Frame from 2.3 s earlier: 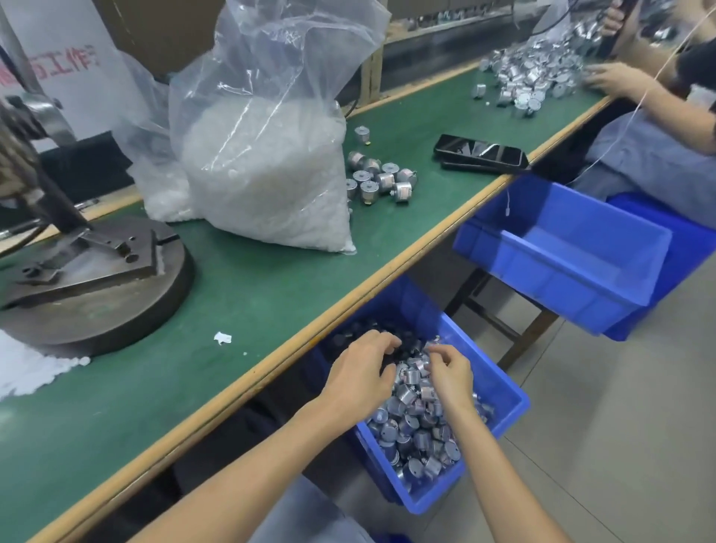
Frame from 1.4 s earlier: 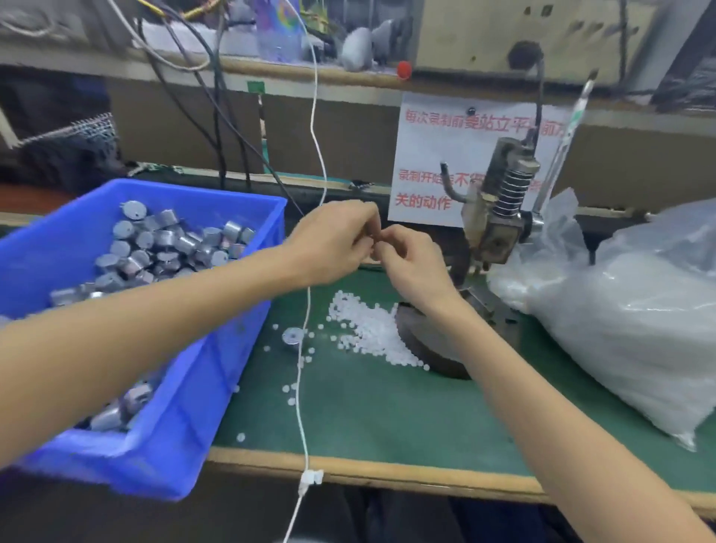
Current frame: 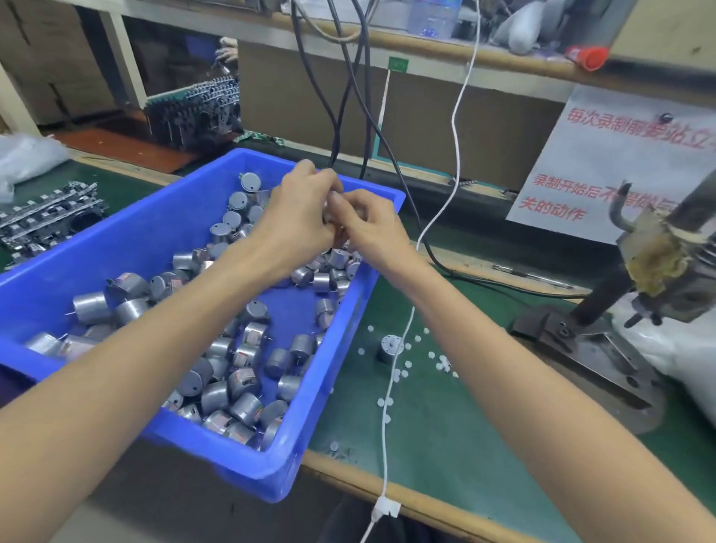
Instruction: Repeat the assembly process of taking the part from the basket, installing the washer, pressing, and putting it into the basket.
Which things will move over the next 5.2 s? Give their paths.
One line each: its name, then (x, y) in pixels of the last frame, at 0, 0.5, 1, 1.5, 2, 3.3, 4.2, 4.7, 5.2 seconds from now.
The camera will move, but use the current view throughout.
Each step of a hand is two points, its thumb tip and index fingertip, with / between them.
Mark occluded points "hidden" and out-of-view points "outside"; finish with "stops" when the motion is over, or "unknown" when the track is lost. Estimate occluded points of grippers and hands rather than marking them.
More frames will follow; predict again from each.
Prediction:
small silver cylindrical motor: hidden (492, 345) (503, 400) (506, 406) (498, 408) (607, 365) (600, 347) (600, 347) (606, 350)
left hand: (331, 216)/(337, 191) (441, 348)/(445, 345) (456, 367)/(455, 366) (495, 415)/(494, 407) (498, 432)/(487, 407) (610, 371)/(616, 346) (615, 354)/(595, 329) (614, 355)/(597, 329) (624, 359)/(603, 334)
right hand: (326, 194)/(327, 219) (485, 345)/(486, 333) (495, 403)/(505, 388) (505, 406)/(506, 393) (499, 407)/(494, 397) (610, 379)/(619, 367) outside outside outside

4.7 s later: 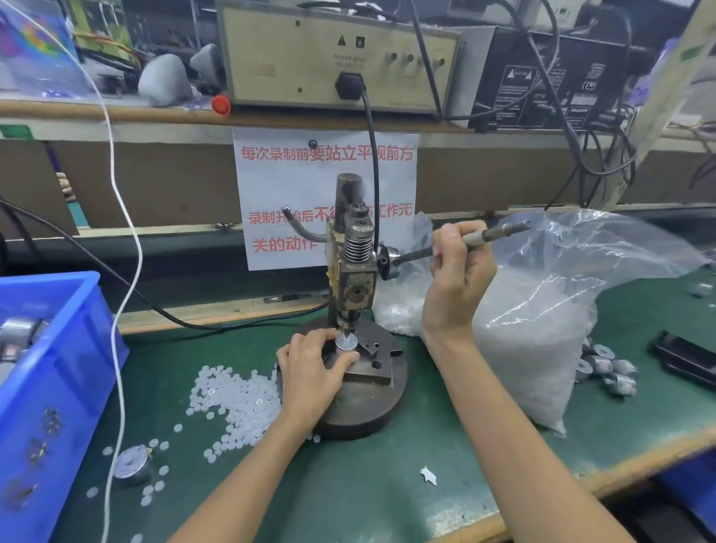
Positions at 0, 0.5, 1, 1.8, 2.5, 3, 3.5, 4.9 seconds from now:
small silver cylindrical motor: (346, 345) (345, 348) (400, 427) outside hidden hidden hidden hidden
metal press lever with green and white tape: (459, 243) (408, 174) stops
left hand: (356, 347)/(340, 330) (358, 350)/(340, 335) (402, 446)/(393, 420) outside (504, 473)/(480, 488) (181, 374)/(194, 362) outside (203, 366)/(209, 387)
right hand: (442, 227)/(446, 248) (409, 263)/(405, 236) (409, 414)/(391, 410) outside (569, 438)/(560, 446) (261, 360)/(255, 376) outside (228, 375)/(219, 356)

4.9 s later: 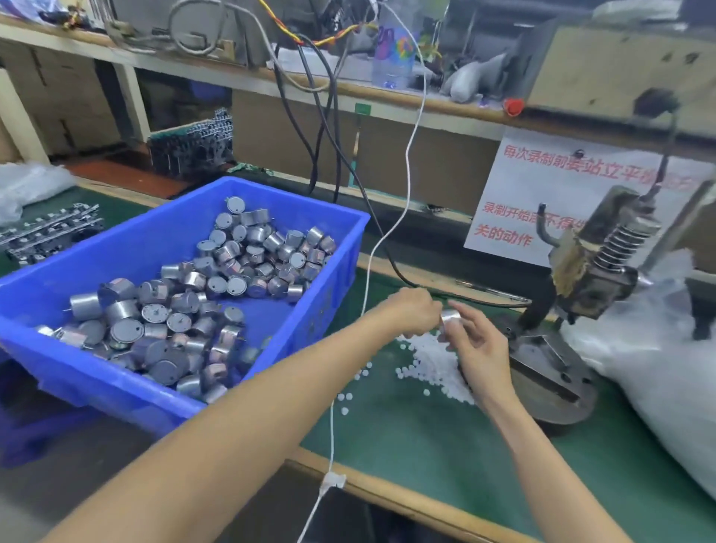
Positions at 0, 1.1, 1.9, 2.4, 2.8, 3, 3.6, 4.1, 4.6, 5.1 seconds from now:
small silver cylindrical motor: (451, 319) (447, 393) (436, 392) (435, 392) (429, 392) (433, 390) (469, 386) (548, 358) (539, 346) (539, 347)
metal press lever with green and white tape: (677, 224) (677, 224) (677, 224) (677, 224) (677, 224) (677, 224) (677, 224) (677, 224) (677, 224) outside
left hand: (431, 305)/(427, 322) (430, 391)/(434, 393) (420, 397)/(429, 380) (422, 398)/(429, 378) (419, 397)/(429, 379) (417, 388)/(434, 375) (427, 405)/(437, 374) (557, 360)/(545, 343) (542, 351)/(540, 332) (543, 351)/(537, 333)
right hand: (447, 319)/(444, 303) (449, 395)/(445, 377) (441, 397)/(438, 376) (440, 395)/(436, 376) (436, 398)/(431, 376) (436, 403)/(428, 380) (475, 384)/(475, 375) (551, 367)/(536, 354) (709, 302)/(705, 276) outside

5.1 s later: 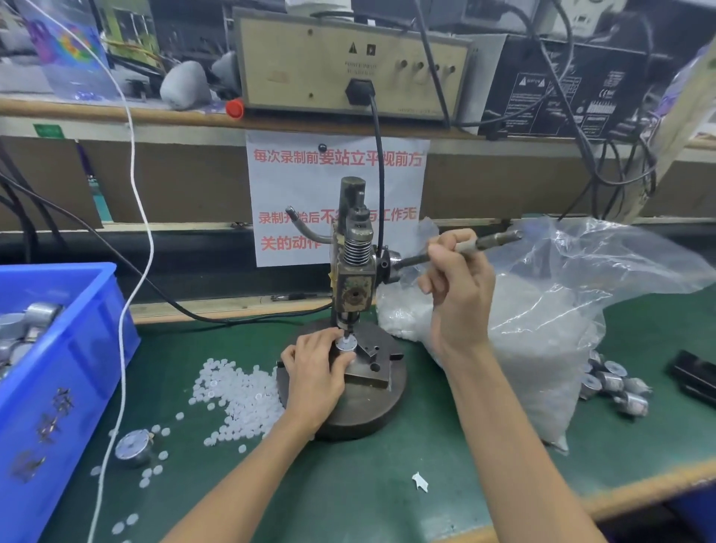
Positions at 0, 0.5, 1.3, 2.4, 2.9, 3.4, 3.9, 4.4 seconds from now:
small silver cylindrical motor: (346, 345) (347, 351) outside hidden hidden hidden hidden hidden
metal press lever with green and white tape: (459, 249) (408, 185) stops
left hand: (349, 349)/(341, 331) (365, 356)/(345, 336) outside (487, 478)/(485, 491) (114, 369)/(101, 368) outside outside (195, 359)/(191, 342)
right hand: (424, 247)/(443, 263) (408, 256)/(414, 230) outside (555, 452)/(545, 455) (138, 349)/(112, 361) outside outside (177, 389)/(163, 359)

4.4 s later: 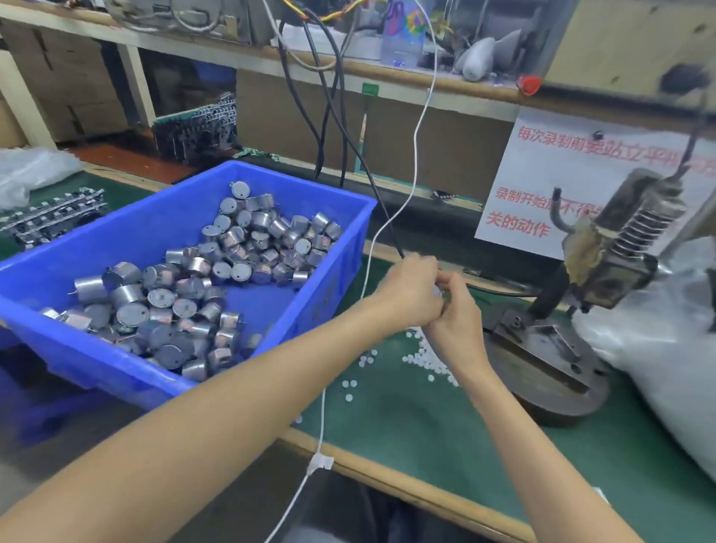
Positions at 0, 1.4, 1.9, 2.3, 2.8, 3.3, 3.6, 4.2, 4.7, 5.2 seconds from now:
small silver cylindrical motor: (443, 296) (439, 373) (434, 376) (429, 375) (494, 366) (548, 336) (548, 335) (549, 335) (558, 355) outside
metal press lever with green and white tape: (694, 224) (694, 224) (694, 224) (694, 224) (694, 224) (694, 224) (694, 224) outside outside outside
left hand: (437, 290)/(432, 276) (413, 362)/(419, 363) (417, 376)/(420, 370) (410, 377)/(426, 361) (500, 371)/(502, 350) (558, 334)/(550, 319) (559, 333)/(550, 317) (560, 332)/(546, 315) (569, 366)/(559, 340) outside
right hand: (417, 307)/(420, 280) (435, 379)/(433, 356) (432, 381)/(428, 360) (430, 387)/(424, 364) (510, 351)/(490, 373) (564, 379)/(561, 365) outside outside (598, 373)/(582, 367) outside

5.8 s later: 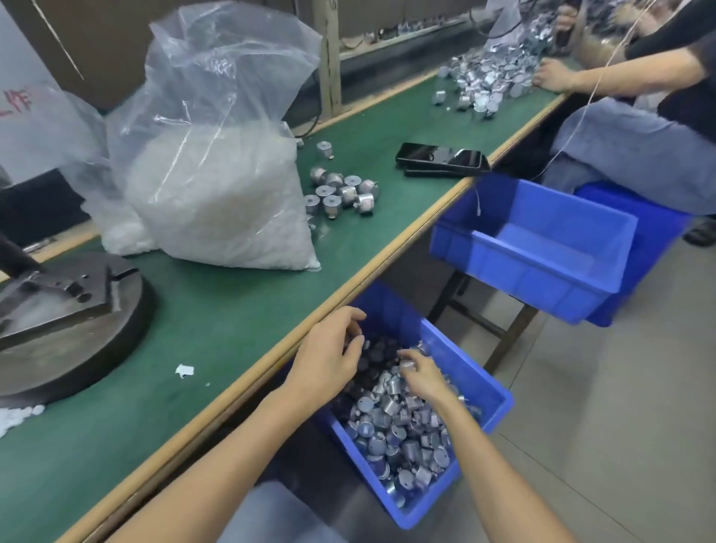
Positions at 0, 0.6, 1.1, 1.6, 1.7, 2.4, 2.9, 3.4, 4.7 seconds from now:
left hand: (362, 333)/(366, 313) (339, 342)/(351, 325) (134, 300)/(140, 286) outside outside outside unknown
right hand: (406, 368)/(398, 354) (390, 390)/(379, 370) (226, 257)/(228, 269) outside outside outside unknown

